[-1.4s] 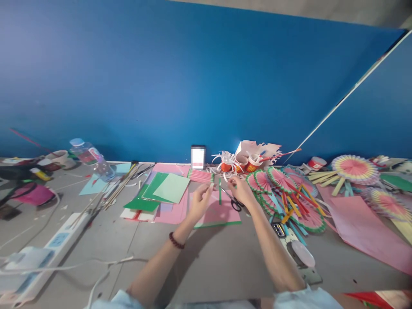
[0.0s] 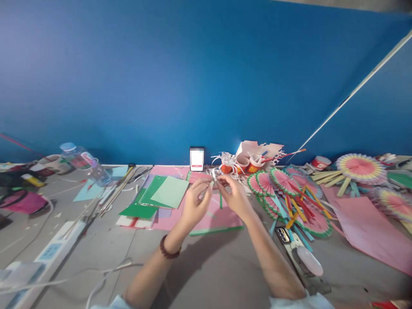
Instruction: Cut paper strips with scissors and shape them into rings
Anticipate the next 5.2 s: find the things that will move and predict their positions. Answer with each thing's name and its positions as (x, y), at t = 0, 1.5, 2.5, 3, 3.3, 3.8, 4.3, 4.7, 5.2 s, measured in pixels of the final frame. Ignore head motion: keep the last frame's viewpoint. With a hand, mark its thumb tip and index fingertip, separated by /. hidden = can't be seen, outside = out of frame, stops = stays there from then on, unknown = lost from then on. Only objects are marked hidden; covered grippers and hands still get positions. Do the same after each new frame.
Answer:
thin white tape roll: (216, 178) (225, 213) (225, 215) (225, 211) (225, 211) (225, 211) (225, 212) (225, 212) (224, 215)
left hand: (210, 187)/(216, 191) (208, 181)/(205, 182) (211, 184)/(208, 185) (212, 186)/(211, 188) (212, 188)/(211, 189) (213, 189)/(211, 190) (214, 188)/(213, 188) (212, 185)/(210, 191) (211, 185)/(209, 192)
right hand: (219, 185)/(216, 179) (214, 193)/(216, 195) (212, 191)/(213, 194) (214, 189)/(215, 192) (214, 189)/(215, 191) (214, 188)/(216, 192) (214, 189)/(216, 192) (212, 192)/(214, 194) (212, 194)/(214, 195)

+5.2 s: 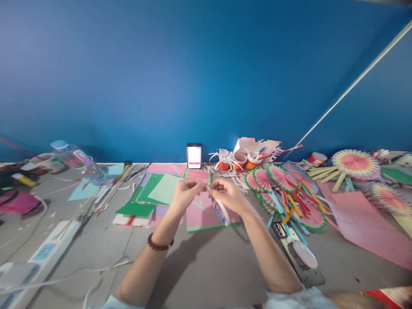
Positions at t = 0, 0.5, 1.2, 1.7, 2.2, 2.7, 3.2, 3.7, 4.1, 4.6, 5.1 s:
thin white tape roll: (221, 211) (221, 214) (219, 212) (219, 214) (218, 215) (214, 215) (211, 211) (207, 208) (208, 188) stops
short light green paper strip: (210, 180) (210, 181) (212, 182) (207, 185) (205, 189) (204, 187) (204, 188) (202, 186) (208, 175) (218, 176) (216, 178)
left hand: (208, 182)/(206, 189) (208, 182)/(205, 190) (204, 182)/(202, 189) (205, 180)/(205, 185) (205, 179)/(205, 185) (203, 178)/(201, 187) (203, 178)/(201, 188) (199, 177)/(199, 185) (205, 180)/(200, 184) (211, 184)/(209, 186) (208, 187)/(209, 189)
right hand: (209, 190)/(211, 191) (210, 192)/(214, 193) (209, 190)/(208, 181) (208, 188)/(206, 195) (207, 189)/(208, 197) (207, 192)/(206, 199) (206, 194)/(202, 199) (206, 192)/(204, 199) (210, 183)/(210, 186) (213, 181)/(213, 185) (210, 184)/(211, 186)

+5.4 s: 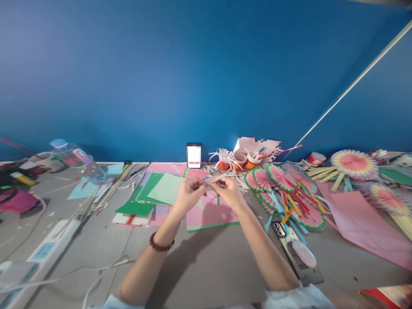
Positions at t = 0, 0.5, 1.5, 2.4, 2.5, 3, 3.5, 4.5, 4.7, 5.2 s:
thin white tape roll: (205, 189) (203, 187) (164, 183) (161, 185) stops
short light green paper strip: (214, 178) (213, 179) (216, 176) (210, 188) (210, 188) (209, 192) (208, 189) (210, 179) stops
left hand: (206, 187)/(207, 189) (205, 187)/(204, 191) (166, 182)/(168, 185) (205, 184)/(203, 184) (205, 184)/(204, 185) (205, 186)/(204, 191) (205, 183)/(205, 186) (207, 183)/(210, 182) stops
right hand: (209, 183)/(209, 183) (208, 184)/(208, 184) (212, 181)/(211, 172) (214, 190)/(210, 173) (213, 191)/(209, 174) (209, 186)/(209, 187) (211, 182)/(211, 184) (215, 182)/(210, 182) stops

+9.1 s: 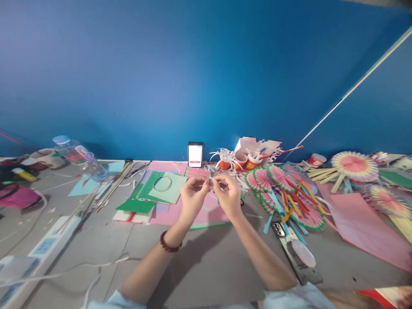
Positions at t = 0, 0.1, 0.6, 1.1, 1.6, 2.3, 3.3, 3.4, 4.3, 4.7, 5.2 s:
short light green paper strip: (211, 180) (211, 180) (211, 179) (211, 180) (211, 180) (211, 179) (211, 179) (212, 179) (215, 177) (230, 167) (246, 161)
white tape backing strip: hidden hidden hidden hidden hidden hidden hidden hidden (210, 177) (204, 170) (223, 159)
left hand: (210, 180)/(208, 182) (210, 181)/(208, 182) (211, 181)/(209, 183) (212, 181)/(209, 183) (210, 181)/(208, 184) (211, 182)/(209, 183) (209, 184)/(211, 185) (210, 185)/(211, 185) (210, 182)/(208, 183) (198, 173)/(195, 175) (221, 163)/(222, 163)
right hand: (215, 181)/(214, 182) (215, 180)/(214, 182) (214, 183)/(211, 183) (214, 183)/(211, 184) (214, 181)/(213, 183) (213, 181)/(212, 180) (216, 183)/(211, 182) (217, 183)/(211, 183) (219, 177)/(218, 178) (241, 164)/(238, 166) (257, 160)/(256, 162)

